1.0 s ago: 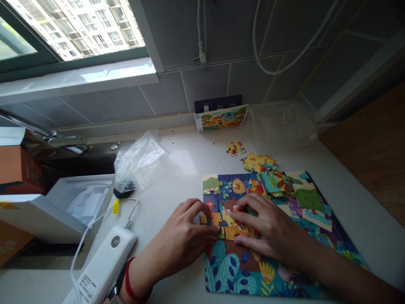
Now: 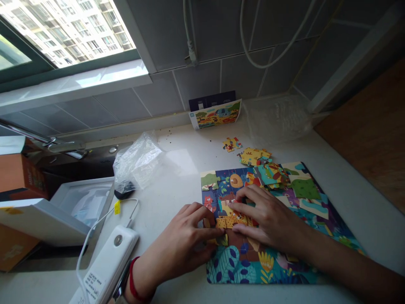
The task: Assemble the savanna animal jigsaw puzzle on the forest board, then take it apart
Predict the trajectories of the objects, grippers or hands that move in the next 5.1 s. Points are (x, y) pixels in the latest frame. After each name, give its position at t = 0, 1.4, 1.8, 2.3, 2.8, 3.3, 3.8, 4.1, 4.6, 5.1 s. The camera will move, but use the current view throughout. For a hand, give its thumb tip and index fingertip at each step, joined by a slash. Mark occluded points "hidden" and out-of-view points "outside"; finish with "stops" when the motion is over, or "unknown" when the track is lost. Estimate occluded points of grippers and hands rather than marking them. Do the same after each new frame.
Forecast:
olive and orange edge puzzle piece: (218, 237) (205, 229) (205, 222) (206, 216) (208, 210) (206, 214) (206, 216) (206, 217) stops
orange spotted leopard puzzle piece: (233, 220) (230, 218) (230, 212) (233, 210) (232, 209) (232, 212) (232, 213) (230, 214) (229, 216) (232, 216)
left hand: (211, 242)/(229, 235) (215, 246)/(217, 213) (212, 238)/(215, 211) (208, 230)/(215, 211) (211, 232)/(215, 206) (206, 231)/(216, 214) (207, 230)/(218, 214) (207, 231)/(219, 216) (209, 232)/(220, 217) (199, 206)/(204, 205)
right hand: (236, 223)/(227, 206) (238, 221)/(228, 206) (237, 216)/(228, 205) (236, 222)/(226, 208) (237, 220)/(225, 210) (237, 219)/(226, 212) (237, 222)/(229, 217) (235, 222)/(223, 218) (236, 219)/(222, 209) (246, 208)/(236, 209)

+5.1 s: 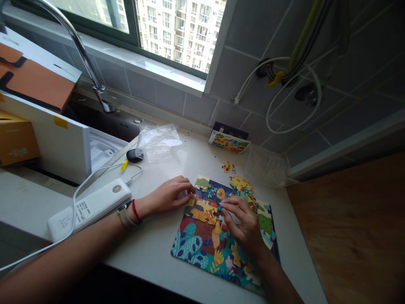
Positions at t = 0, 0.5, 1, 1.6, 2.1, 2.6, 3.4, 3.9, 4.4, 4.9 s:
yellow and grey edge puzzle piece: hidden (246, 186) (251, 187) (261, 185) (263, 185) (262, 185) (198, 227) (191, 230) (187, 233) (188, 229)
left hand: (193, 194)/(195, 196) (194, 205)/(195, 201) (194, 196)/(193, 200) (201, 164)/(206, 152) (216, 141)/(214, 138) (215, 134)/(211, 132) (205, 197)/(209, 200) (193, 219)/(186, 215) (187, 216)/(184, 216) (199, 207)/(195, 201)
right hand: (227, 209)/(220, 207) (254, 191)/(250, 187) (256, 189)/(252, 187) (266, 189)/(263, 186) (270, 188)/(264, 188) (269, 187)/(264, 187) (206, 226)/(202, 220) (214, 220)/(209, 210) (202, 242)/(195, 227) (231, 212)/(224, 209)

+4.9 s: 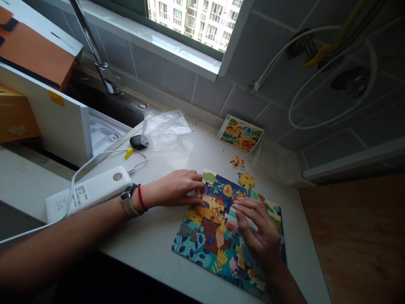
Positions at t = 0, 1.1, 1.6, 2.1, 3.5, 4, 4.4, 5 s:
yellow and teal hippo puzzle piece: hidden (239, 165) (246, 178) (246, 176) (251, 171) (207, 237) stops
yellow puzzle piece with grass tuft: (246, 180) hidden hidden hidden (262, 173) (266, 189) stops
left hand: (204, 204)/(200, 196) (207, 199)/(199, 199) (207, 200)/(198, 201) (207, 200)/(197, 200) (206, 198)/(198, 199) (209, 196)/(197, 198) (207, 202)/(199, 201) (201, 211)/(201, 205)
right hand: (240, 213)/(233, 210) (231, 164)/(240, 166) (242, 183)/(249, 173) (246, 173)/(253, 173) (250, 179)/(255, 166) (220, 252)/(211, 228) (219, 250)/(210, 227) (211, 241)/(209, 224)

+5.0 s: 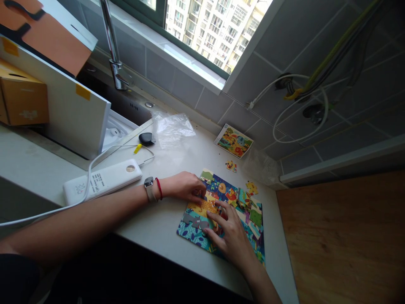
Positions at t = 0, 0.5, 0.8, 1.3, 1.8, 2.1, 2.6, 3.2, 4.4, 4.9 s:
yellow puzzle piece with grass tuft: (252, 187) (252, 187) (252, 187) (251, 188) (265, 186) (257, 190) (222, 199) stops
left hand: (201, 203)/(201, 199) (208, 188)/(204, 190) (207, 186)/(202, 189) (209, 185)/(202, 188) (208, 184)/(205, 183) (209, 186)/(212, 178) (213, 200)/(203, 202) (211, 200)/(207, 203) (214, 207)/(216, 193) (214, 206)/(218, 190)
right hand: (208, 228)/(206, 214) (260, 198)/(256, 196) (265, 182)/(261, 182) (250, 193)/(253, 186) (271, 186)/(270, 186) (268, 190)/(264, 185) (234, 198)/(231, 197) (233, 196)/(231, 196) (234, 198)/(230, 196) (238, 197)/(235, 197)

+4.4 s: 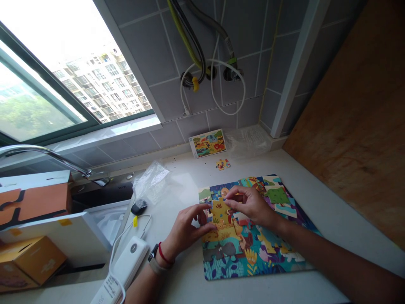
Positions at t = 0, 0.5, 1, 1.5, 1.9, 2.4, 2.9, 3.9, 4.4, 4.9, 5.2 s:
yellow puzzle piece with grass tuft: (220, 211) (219, 209) (218, 211) (215, 207) (214, 209) (211, 204) (212, 206) (188, 186) (184, 192) (180, 193) (180, 193)
left hand: (215, 227)/(211, 210) (215, 225)/(210, 207) (215, 225)/(210, 208) (212, 221)/(207, 205) (213, 223)/(205, 207) (211, 220)/(201, 207) (212, 221)/(203, 208) (189, 196)/(183, 190) (187, 195)/(180, 193) (188, 210)/(200, 198) (192, 211)/(204, 197)
right hand: (223, 204)/(227, 201) (224, 201)/(232, 198) (224, 203)/(234, 201) (223, 203)/(226, 204) (221, 217)/(228, 219) (222, 215)/(219, 208) (223, 218)/(223, 210) (232, 273)/(212, 237) (233, 264)/(213, 222) (232, 261)/(213, 218) (228, 260)/(209, 219)

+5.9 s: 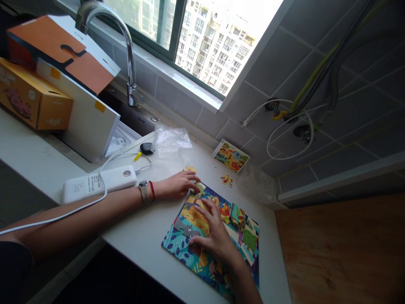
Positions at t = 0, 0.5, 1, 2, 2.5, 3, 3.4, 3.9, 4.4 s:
left hand: (186, 188)/(200, 194) (187, 191)/(200, 195) (188, 192)/(201, 194) (189, 183)/(197, 183) (189, 191)/(198, 190) (189, 193)/(199, 190) (189, 192)/(199, 190) (186, 176)/(192, 163) (187, 175)/(192, 169)
right hand: (188, 244)/(192, 208) (189, 236)/(192, 206) (192, 236)/(192, 208) (194, 247)/(196, 212) (193, 241)/(196, 209) (194, 240)/(196, 209) (194, 240)/(196, 209) (202, 223)/(202, 206) (229, 214)/(233, 198)

